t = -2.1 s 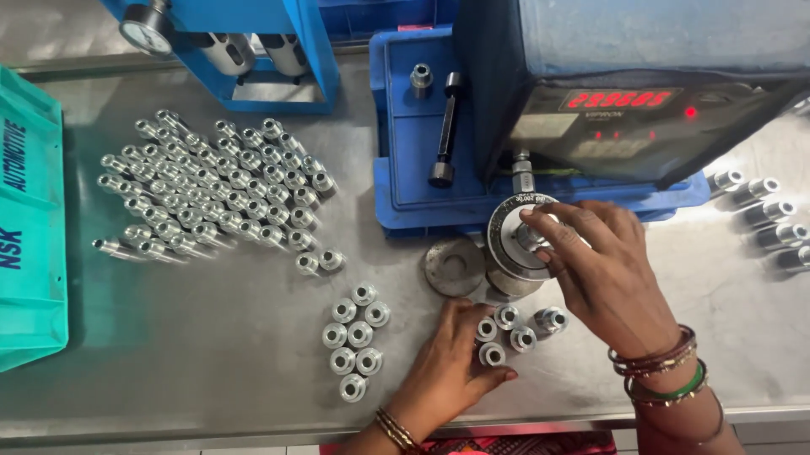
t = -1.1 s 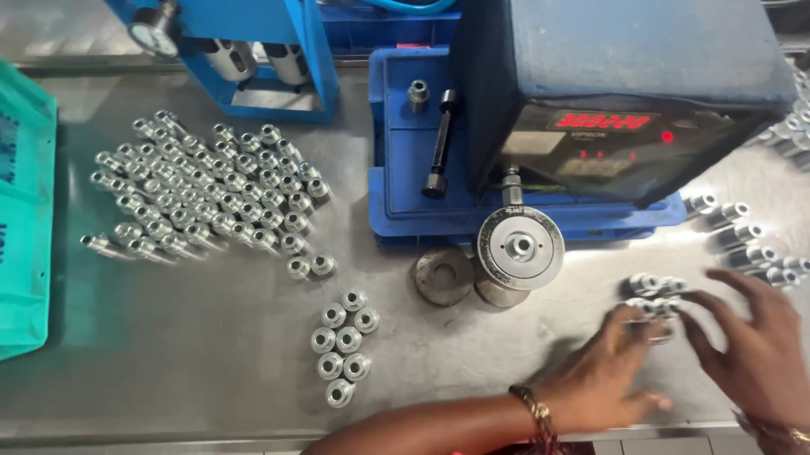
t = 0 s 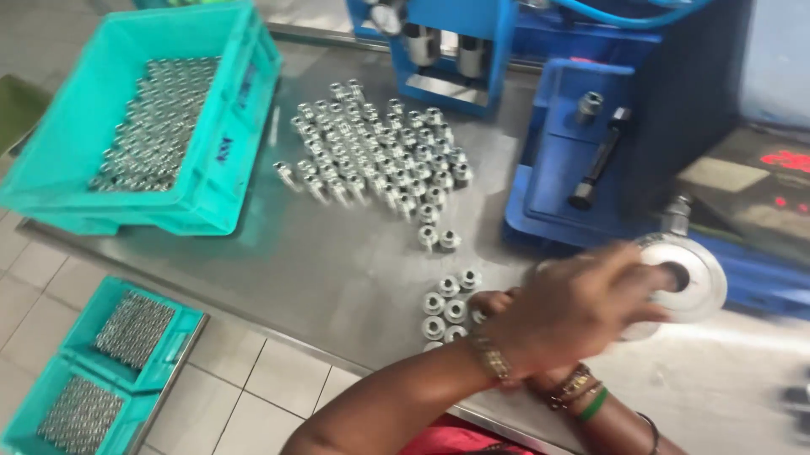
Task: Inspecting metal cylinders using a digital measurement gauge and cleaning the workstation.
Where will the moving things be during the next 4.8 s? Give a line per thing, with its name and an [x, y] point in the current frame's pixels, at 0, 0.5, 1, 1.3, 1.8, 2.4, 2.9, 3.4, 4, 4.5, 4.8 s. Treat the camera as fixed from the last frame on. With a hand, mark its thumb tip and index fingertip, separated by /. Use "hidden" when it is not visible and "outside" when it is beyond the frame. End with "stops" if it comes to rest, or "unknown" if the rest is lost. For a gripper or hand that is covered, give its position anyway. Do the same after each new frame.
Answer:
metal cylinder: [648, 278] [559, 368] [641, 384] stops
metal cylinder: [481, 313] [706, 305] [657, 267] [663, 269] [663, 269] [663, 269] [676, 264] [632, 380] [720, 357] stops
metal cylinder: hidden hidden hidden hidden hidden [578, 379] [760, 351] [678, 255] [669, 257] [677, 253] [675, 250]
metal cylinder: hidden hidden hidden hidden hidden hidden hidden hidden [775, 345] [759, 309] [791, 293]
left hand: [664, 320]/[654, 283] [566, 374]/[560, 350] [520, 317]/[521, 288] [446, 303]/[430, 267] [469, 364]/[450, 280] [554, 359]/[557, 304] [680, 280]/[686, 256] [624, 407]/[622, 379] [690, 284]/[675, 256] [652, 287]/[698, 269] [650, 286]/[693, 262]
right hand: [488, 337]/[487, 301] [666, 330]/[686, 290] [654, 290]/[660, 248] [560, 348]/[562, 300] [478, 330]/[460, 291] [568, 403]/[569, 364] [760, 365]/[743, 317] [659, 282]/[676, 239] outside/[762, 298] [772, 318]/[774, 299] [761, 308]/[789, 278]

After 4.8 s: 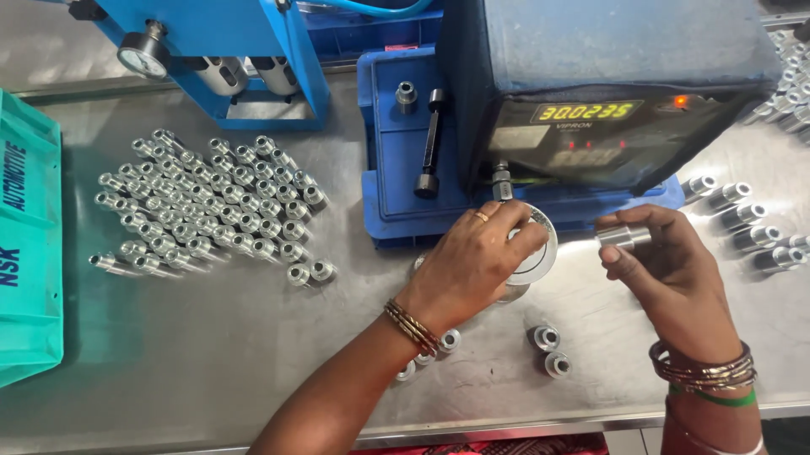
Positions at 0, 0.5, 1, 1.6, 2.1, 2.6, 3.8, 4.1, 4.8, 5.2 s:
metal cylinder: [516, 236] [525, 371] hidden hidden [550, 364] stops
metal cylinder: [623, 235] [508, 244] [511, 249] [520, 242] [512, 282] [530, 381] stops
metal cylinder: hidden hidden hidden [518, 335] [550, 248] [511, 248] [512, 240] [499, 278] hidden hidden
metal cylinder: hidden hidden hidden hidden hidden hidden [590, 282] [531, 248] [509, 244] [517, 243]
left hand: [515, 266]/[540, 236] [522, 387]/[550, 373] [535, 254]/[522, 232] [515, 259]/[546, 232] [508, 307]/[533, 286] [503, 317]/[515, 300] [514, 262]/[532, 245] [496, 309]/[509, 290] [529, 259]/[533, 228] [526, 258]/[528, 234]
right hand: [606, 254]/[619, 220] [512, 265]/[498, 226] [489, 349]/[474, 330] [515, 351]/[507, 314] [543, 267]/[545, 226] [520, 282]/[515, 226] [569, 318]/[570, 274] [530, 267]/[535, 221] [461, 360]/[458, 347] [458, 345]/[452, 341]

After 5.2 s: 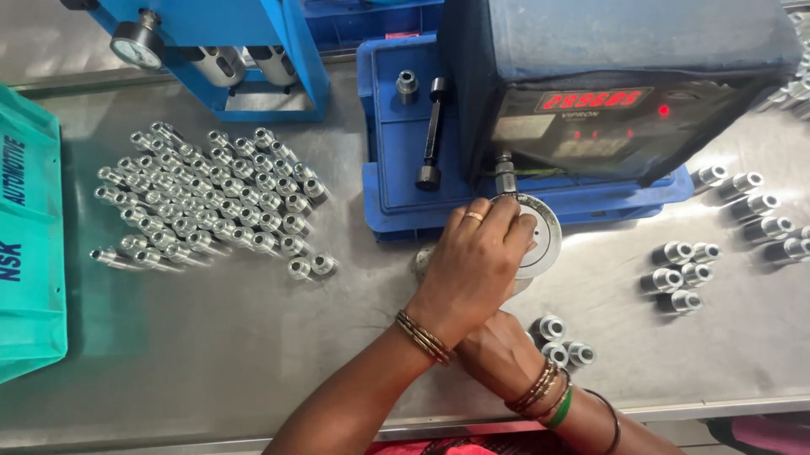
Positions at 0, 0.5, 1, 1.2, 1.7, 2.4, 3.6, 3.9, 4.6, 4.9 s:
metal cylinder: [519, 234] [525, 233] [524, 232] [496, 297] [511, 359] [514, 354] [508, 364] [507, 363] [598, 238] [527, 223]
metal cylinder: hidden [549, 313] [612, 262] [535, 253] [513, 235] [526, 231] [523, 229] [522, 229] [546, 241] [504, 341]
left hand: [529, 249]/[531, 225] [518, 258]/[541, 238] [539, 244]/[531, 209] [501, 318]/[496, 284] [504, 323]/[510, 299] [530, 249]/[531, 225] [525, 256]/[553, 237] [535, 242]/[536, 222] [551, 264]/[556, 236] [493, 365]/[509, 339]
right hand: [459, 336]/[453, 332] [540, 342]/[528, 304] [598, 283]/[617, 237] [534, 270]/[548, 225] [515, 268]/[508, 215] [525, 378]/[513, 347] [518, 380]/[509, 353] [518, 383]/[510, 348] [609, 255]/[625, 221] [533, 237]/[540, 206]

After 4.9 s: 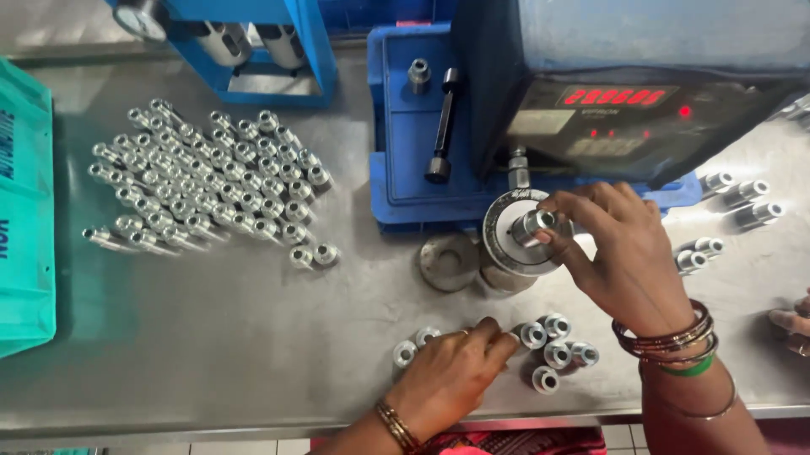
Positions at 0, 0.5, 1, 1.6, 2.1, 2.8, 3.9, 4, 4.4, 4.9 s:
metal cylinder: [545, 379] [576, 374] hidden hidden hidden hidden hidden hidden hidden hidden
metal cylinder: [533, 227] [524, 231] [524, 231] [524, 231] [521, 238] [528, 238] [612, 318] stops
metal cylinder: [428, 337] [428, 337] [428, 337] hidden hidden hidden [510, 369] [517, 367] [565, 288] [530, 234]
metal cylinder: [405, 354] [405, 354] [405, 354] hidden hidden hidden hidden [483, 368] [413, 373] [414, 371]
left hand: [494, 367]/[512, 341] [579, 390]/[551, 307] [618, 327]/[610, 300] [553, 241]/[526, 218] [536, 238]/[517, 215] [522, 244]/[507, 220] [509, 387]/[503, 342] [498, 386]/[489, 352] [428, 387]/[419, 358] [429, 383]/[415, 356]
right hand: [541, 240]/[550, 209] [576, 308]/[582, 263] [684, 232]/[683, 226] [623, 186]/[609, 187] [536, 249]/[530, 220] [529, 245]/[537, 213] [540, 376]/[538, 333] [519, 384]/[508, 344] [537, 315]/[553, 266] [521, 251]/[527, 209]

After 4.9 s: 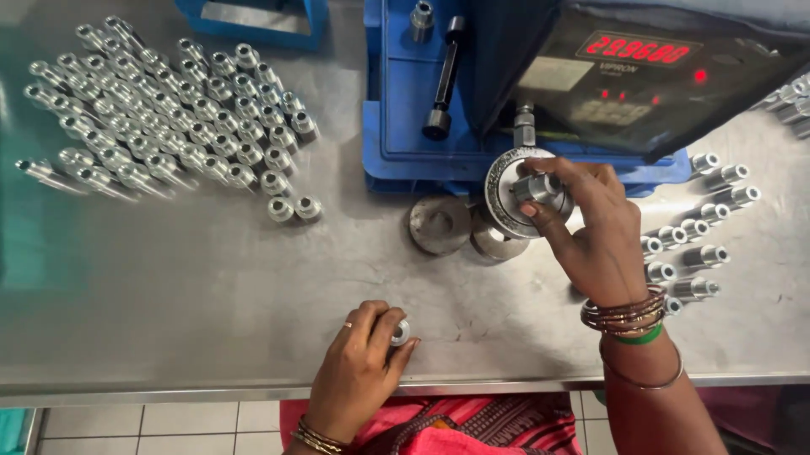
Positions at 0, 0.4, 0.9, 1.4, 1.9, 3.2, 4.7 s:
metal cylinder: [537, 188] [528, 195] [528, 195] [528, 197] [533, 194] [633, 257] [633, 257]
metal cylinder: [399, 331] [402, 335] [413, 326] [425, 326] [423, 330] [535, 195] [535, 195]
large bunch of metal cylinders: [171, 136] [171, 136] [171, 136] [171, 136] [171, 136] [171, 136] [200, 161]
left hand: [414, 344]/[401, 316] [413, 348]/[407, 318] [422, 342]/[422, 312] [433, 344]/[438, 310] [427, 348]/[431, 320] [322, 167]/[265, 119] [170, 150]/[157, 114]
right hand: [521, 210]/[533, 164] [610, 196]/[626, 163] [541, 204]/[558, 183] [518, 207]/[538, 186] [530, 201]/[552, 178] [607, 260]/[622, 232] [228, 121]/[242, 91]

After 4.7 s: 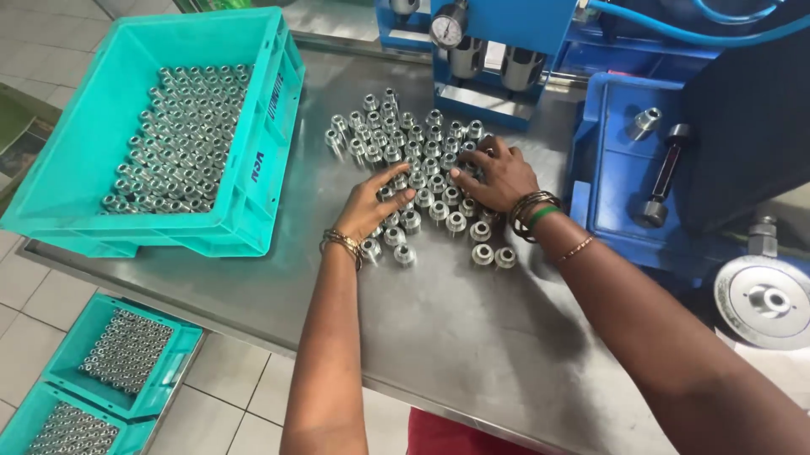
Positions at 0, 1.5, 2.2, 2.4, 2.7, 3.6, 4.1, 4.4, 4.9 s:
metal cylinder: [768, 301] [768, 301] [769, 302] [764, 297] [782, 302] [682, 435] stops
metal cylinder: hidden hidden [649, 415] [737, 420] outside [754, 299] [742, 304] [747, 306] outside
metal cylinder: hidden hidden hidden hidden hidden hidden hidden [648, 419] outside
large bunch of metal cylinders: [430, 205] [510, 334] [500, 325] stops
left hand: [413, 193]/[406, 165] [510, 285]/[524, 272] [800, 324]/[778, 289] [787, 316]/[776, 285] outside [774, 328]/[756, 295] [724, 330]/[758, 304] [726, 326]/[770, 312] [804, 339]/outside
right hand: [453, 179]/[464, 158] [557, 370]/[555, 329] [634, 428]/[645, 400] [712, 432]/[720, 396] outside outside outside outside [785, 343]/outside

